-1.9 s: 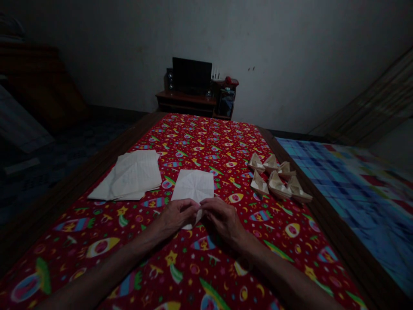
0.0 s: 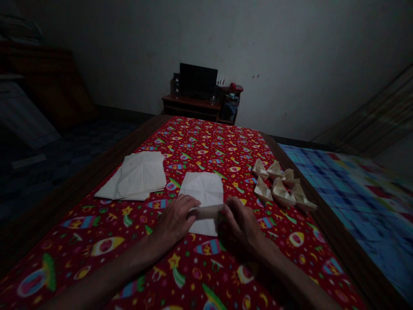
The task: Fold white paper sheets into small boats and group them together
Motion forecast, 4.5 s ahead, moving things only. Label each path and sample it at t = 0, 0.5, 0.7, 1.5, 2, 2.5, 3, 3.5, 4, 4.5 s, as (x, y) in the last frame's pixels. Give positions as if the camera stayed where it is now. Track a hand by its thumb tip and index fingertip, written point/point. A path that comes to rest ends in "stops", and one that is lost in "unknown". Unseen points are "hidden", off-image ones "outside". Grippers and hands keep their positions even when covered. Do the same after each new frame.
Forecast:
white paper sheet: (202, 193) (205, 194) (206, 195) (207, 201) (211, 212) (211, 220) (212, 207) stops
white paper sheet: (203, 226) (200, 223) (190, 217) (147, 182) stops
left hand: (193, 212)/(200, 206) (188, 197)/(189, 179) (184, 187)/(183, 171) (181, 227)/(199, 200) (195, 223)/(201, 228) (199, 231)/(210, 223) (194, 210)/(186, 219) (197, 209)/(205, 194) (211, 224)/(219, 210) (211, 224)/(219, 210)
right hand: (227, 209)/(226, 212) (229, 202)/(231, 195) (228, 204)/(226, 206) (225, 216)/(222, 216) (231, 237)/(226, 234) (227, 246)/(216, 233) (228, 213)/(232, 224) (226, 210)/(229, 217) stops

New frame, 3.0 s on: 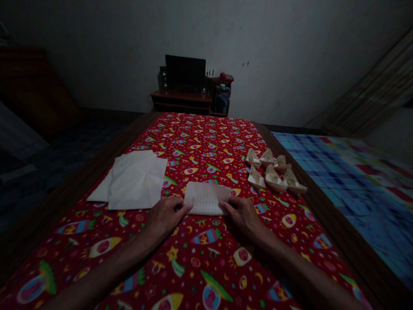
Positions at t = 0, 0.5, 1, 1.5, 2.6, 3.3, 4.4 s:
left hand: (189, 204)/(182, 214) (192, 203)/(199, 188) (207, 215)/(214, 202) (207, 215)/(214, 201) (194, 226)/(203, 209) (184, 215)/(192, 205) (197, 214)/(209, 205)
right hand: (223, 203)/(227, 213) (221, 200)/(225, 207) (220, 198)/(224, 205) (221, 197)/(225, 204) (223, 237)/(217, 213) (203, 220)/(196, 209) (219, 199)/(213, 196)

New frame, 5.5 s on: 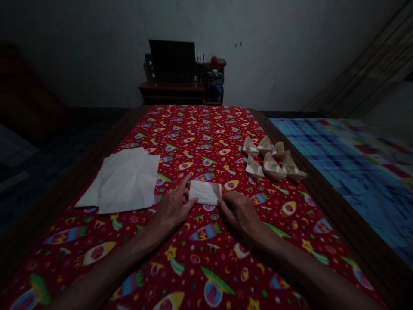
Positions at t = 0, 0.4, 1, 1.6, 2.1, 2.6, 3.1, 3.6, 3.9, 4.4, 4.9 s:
left hand: (194, 197)/(191, 174) (196, 195)/(195, 175) (196, 190)/(199, 176) (206, 208)/(211, 192) (205, 207)/(212, 193) (206, 211)/(214, 196) (206, 213)/(214, 198) (207, 214)/(215, 201) (206, 214)/(213, 201) (186, 213)/(195, 203) (197, 215)/(204, 200)
right hand: (221, 201)/(224, 207) (222, 201)/(224, 205) (222, 198)/(225, 204) (222, 197)/(224, 203) (219, 196)/(223, 201) (219, 192)/(222, 200) (219, 192)/(223, 200) (219, 192)/(220, 188) (223, 214)/(211, 203) (228, 216)/(216, 203) (214, 208)/(212, 189)

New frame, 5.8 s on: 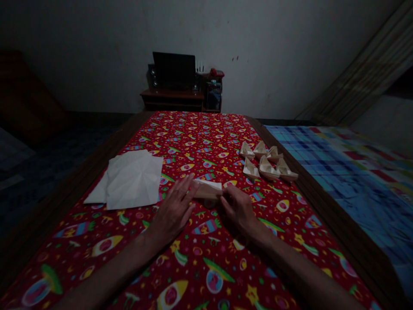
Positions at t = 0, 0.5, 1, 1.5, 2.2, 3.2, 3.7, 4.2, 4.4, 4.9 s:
white paper sheet: (206, 190) (203, 198) (203, 195) (204, 194) (203, 196) (202, 195) (204, 195) (202, 204) (201, 202) (198, 198)
left hand: (192, 203)/(201, 184) (196, 218)/(200, 218) (197, 208)/(191, 214) (197, 207)/(200, 198) (194, 228)/(202, 214) (193, 220)/(204, 210) (190, 199)/(198, 198) (189, 208)/(200, 202) (175, 218)/(197, 206) (176, 223)/(197, 208)
right hand: (222, 196)/(222, 198) (214, 215)/(212, 216) (212, 208)/(214, 211) (212, 208)/(214, 211) (217, 220)/(213, 215) (216, 195)/(215, 188) (217, 221)/(211, 211) (206, 226)/(205, 223) (206, 225)/(201, 221) (206, 207)/(209, 210)

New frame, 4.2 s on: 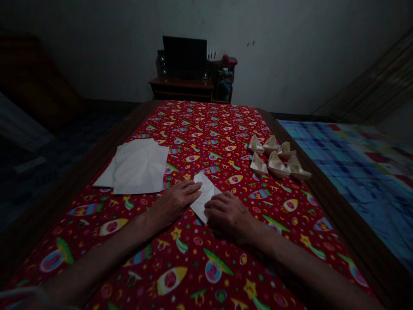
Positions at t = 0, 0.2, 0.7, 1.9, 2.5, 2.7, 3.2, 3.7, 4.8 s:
white paper sheet: (205, 196) (204, 195) (202, 190) (203, 187) (205, 189) (206, 189) (208, 195) stops
left hand: (192, 199)/(204, 194) (178, 207)/(200, 198) (178, 213)/(200, 200) (183, 215)/(201, 203) (185, 214)/(202, 203) (191, 210)/(209, 198) (204, 195)/(211, 181) (204, 196)/(207, 182) (200, 190)/(199, 186)
right hand: (209, 218)/(207, 216) (208, 217)/(203, 213) (210, 200)/(213, 202) (206, 211)/(197, 201) (218, 224)/(206, 207) (217, 224)/(206, 208) (217, 205)/(222, 198) (221, 201)/(222, 201) (216, 191)/(216, 190)

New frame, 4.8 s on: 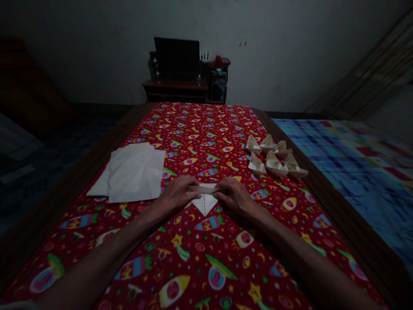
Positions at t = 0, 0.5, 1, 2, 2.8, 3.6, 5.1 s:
left hand: (199, 193)/(198, 189) (191, 198)/(195, 197) (186, 211)/(205, 198) (200, 220)/(204, 198) (194, 197)/(195, 186) (185, 201)/(196, 200) (197, 203)/(206, 194)
right hand: (215, 194)/(216, 192) (220, 202)/(215, 198) (230, 204)/(219, 195) (214, 221)/(208, 202) (216, 198)/(219, 179) (223, 204)/(221, 205) (223, 196)/(229, 203)

